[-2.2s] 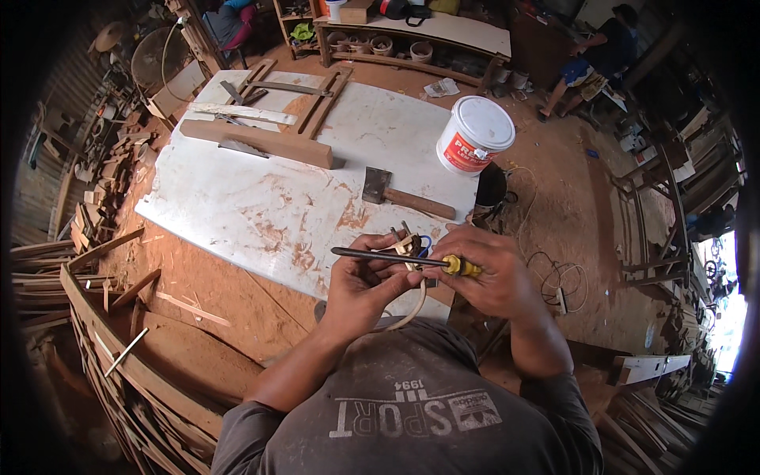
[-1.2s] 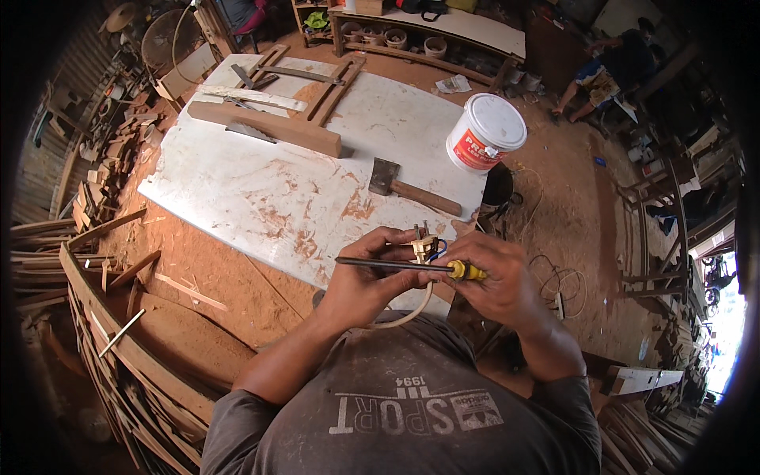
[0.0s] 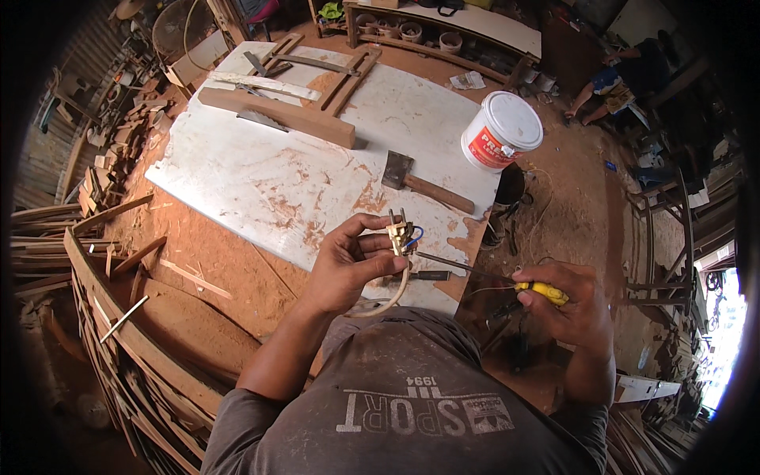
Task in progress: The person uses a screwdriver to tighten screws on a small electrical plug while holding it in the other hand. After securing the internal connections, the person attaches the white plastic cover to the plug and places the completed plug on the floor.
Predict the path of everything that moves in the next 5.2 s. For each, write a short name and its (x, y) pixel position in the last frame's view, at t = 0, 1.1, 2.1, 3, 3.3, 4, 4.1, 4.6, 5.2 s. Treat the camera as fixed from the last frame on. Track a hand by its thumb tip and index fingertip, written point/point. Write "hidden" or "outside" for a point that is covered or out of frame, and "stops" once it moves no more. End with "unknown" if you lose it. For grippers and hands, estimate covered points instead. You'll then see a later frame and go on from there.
yellow-handled screwdriver: (505, 280) (499, 275) (480, 282) (472, 275) (454, 273) (442, 290) (433, 279) (419, 279) (408, 287)
two-pin plug insert with cord: (400, 235) (392, 245) (403, 248) (394, 232) (390, 227) (362, 229) (355, 229) (341, 236) (328, 239)
left hand: (399, 262)/(394, 224) (390, 270)/(387, 237) (400, 269)/(399, 237) (380, 226)/(387, 219) (376, 206)/(383, 216) (347, 209)/(372, 216) (339, 208)/(365, 214) (322, 219)/(346, 220) (312, 226)/(332, 223)
right hand: (524, 297)/(522, 277) (513, 297)/(520, 273) (506, 303)/(514, 285) (498, 291)/(497, 280) (487, 298)/(489, 281) (465, 308)/(472, 289) (469, 304)/(476, 284) (462, 306)/(468, 282) (447, 318)/(455, 293)

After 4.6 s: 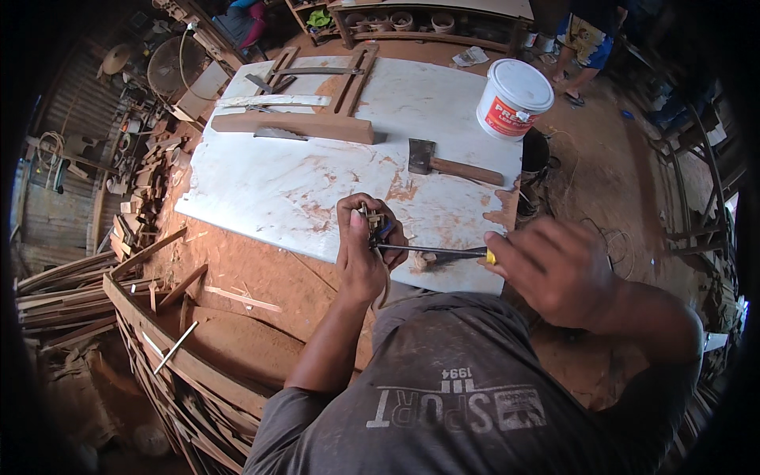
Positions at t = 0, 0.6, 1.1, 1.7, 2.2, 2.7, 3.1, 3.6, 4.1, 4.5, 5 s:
yellow-handled screwdriver: (457, 252) (449, 263) (446, 277) (467, 251) (471, 246) (473, 247) (476, 236) (467, 238) (472, 243) (472, 249) (466, 252)
two-pin plug insert with cord: (375, 224) (363, 230) (363, 238) (364, 208) (363, 212) (364, 214) (376, 216) (381, 222) (379, 219) (378, 224) (375, 226)
left hand: (354, 211)/(378, 209) (345, 220)/(364, 214) (343, 232)/(361, 222) (346, 212)/(357, 192) (366, 228)/(361, 201) (365, 231)/(363, 204) (374, 231)/(374, 207) (376, 235)/(379, 214) (374, 235)/(375, 214) (375, 238)/(375, 215) (372, 241)/(371, 218)
right hand: (503, 271)/(505, 247) (490, 287)/(495, 261) (483, 292)/(480, 268) (492, 270)/(491, 250) (497, 266)/(498, 242) (500, 267)/(500, 241) (518, 253)/(515, 230) (507, 256)/(513, 233) (498, 254)/(499, 233) (493, 263)/(496, 244) (485, 264)/(480, 246)

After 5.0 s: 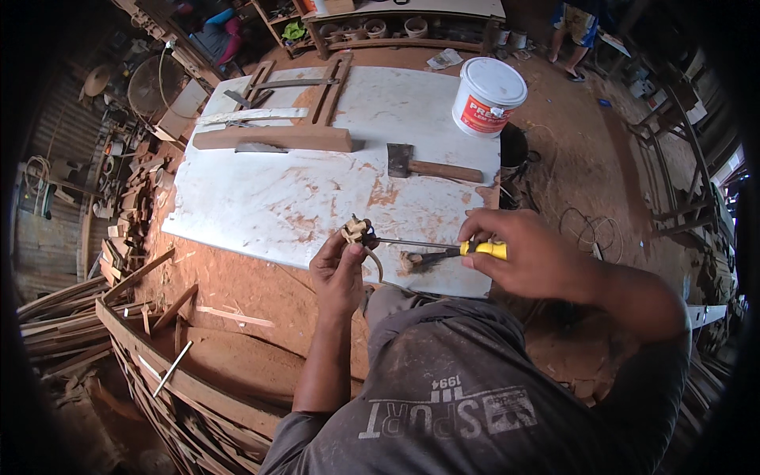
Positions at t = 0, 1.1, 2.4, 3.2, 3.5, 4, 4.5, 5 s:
yellow-handled screwdriver: (449, 247) (434, 265) (379, 224) (383, 215) (386, 213) (408, 210) (436, 194) (468, 184)
two-pin plug insert with cord: (357, 230) (368, 240) (385, 220) (388, 211) (385, 213) (391, 212) (402, 214) (408, 208)
left hand: (356, 245)/(353, 223) (362, 254)/(366, 238) (378, 226)/(386, 214) (381, 221)/(387, 213) (376, 226)/(393, 211) (383, 231)/(386, 215) (387, 232)/(395, 214) (391, 224)/(404, 205)
right hand: (468, 257)/(462, 240) (468, 288)/(460, 266) (408, 232)/(402, 204) (403, 227)/(411, 213) (402, 228)/(412, 212) (404, 234)/(417, 226) (399, 234)/(416, 220) (407, 229)/(427, 206)

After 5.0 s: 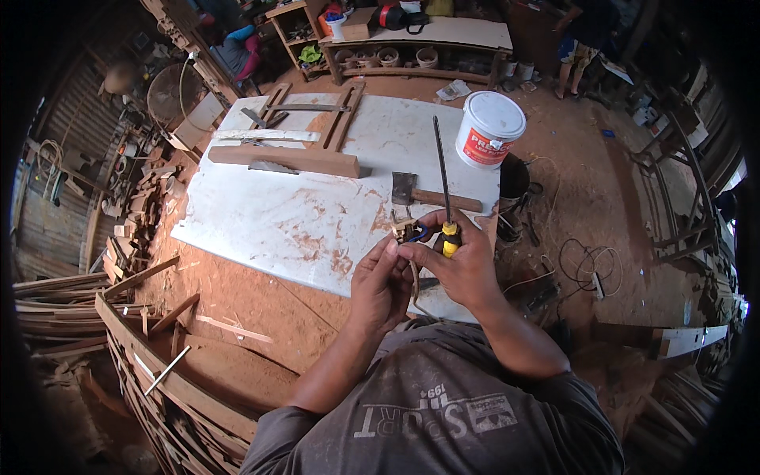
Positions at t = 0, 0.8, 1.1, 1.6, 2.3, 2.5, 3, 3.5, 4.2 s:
yellow-handled screwdriver: (448, 204) (436, 212) (424, 226) (397, 285) (456, 275) (493, 262) (448, 253) (418, 245) (418, 245)
two-pin plug insert with cord: (406, 230) (414, 227) (419, 233) (414, 226) (362, 293) (352, 287) (392, 270) (418, 267) (405, 249)
left hand: (390, 244)/(403, 228) (406, 236)/(411, 218) (410, 241)/(416, 226) (409, 236)/(408, 222) (359, 299)/(361, 292) (349, 294)/(352, 287) (385, 280)/(387, 274) (413, 271)/(418, 265) (390, 257)/(411, 251)
right hand: (404, 248)/(424, 229) (424, 242)/(433, 232) (435, 247)/(439, 233) (438, 284)/(427, 238) (452, 277)/(448, 270) (482, 262)/(481, 258) (450, 274)/(453, 255) (489, 283)/(493, 275) (463, 354)/(468, 351)

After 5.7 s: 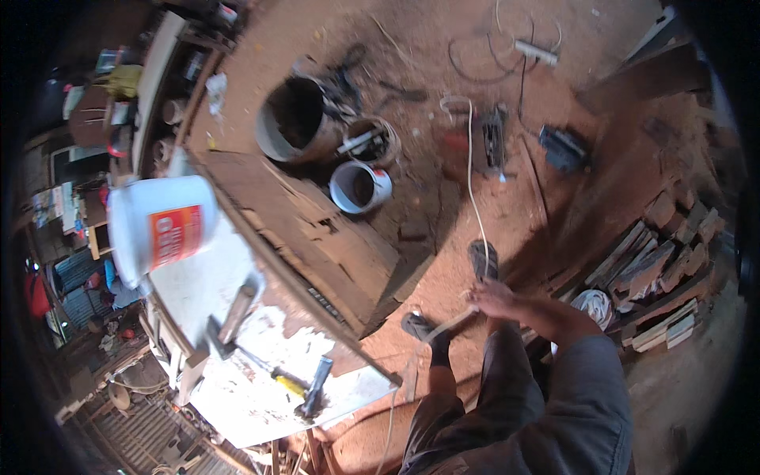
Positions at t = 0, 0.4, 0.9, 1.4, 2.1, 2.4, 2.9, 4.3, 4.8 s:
white plastic plug cover: (471, 302) (424, 405) (347, 453) (302, 447) hidden hidden outside outside outside
left hand: (290, 417)/(297, 409) (219, 444)/(219, 434) outside unknown
right hand: (479, 305)/(469, 299) (435, 408)/(418, 400) (355, 466)/(340, 442) (314, 465)/(298, 433) unknown

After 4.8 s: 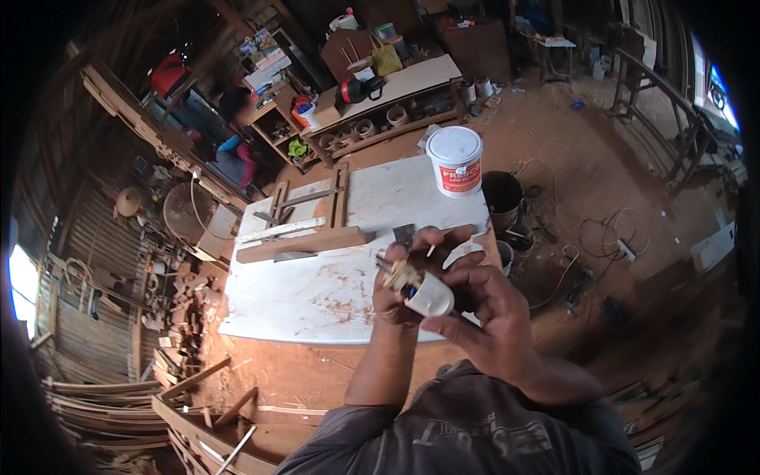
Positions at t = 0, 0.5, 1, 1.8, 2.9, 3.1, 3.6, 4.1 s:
yellow-handled screwdriver: (429, 294) (429, 294) (429, 294) (429, 294) (429, 294) (429, 294) (432, 276) (446, 267)
two-pin plug insert with cord: (400, 277) (438, 229) (441, 229) (445, 222) (430, 238) (423, 250) (351, 324) (339, 326)
white plastic plug cover: (431, 297) (454, 247) (455, 249) (457, 243) (441, 241) (428, 255) (357, 330) (344, 333)
left hand: (392, 298)/(394, 254) (417, 248)/(438, 207) (423, 232)/(432, 215) (421, 227)/(421, 216) (414, 247)/(421, 229) (419, 265)/(408, 247) (333, 324)/(350, 319) (322, 328)/(338, 326)
right hand: (433, 324)/(446, 282) (460, 265)/(461, 235) (468, 258)/(453, 238) (472, 252)/(452, 238) (443, 258)/(445, 232) (430, 276)/(436, 248) (437, 289)/(447, 280) (450, 280)/(458, 274)

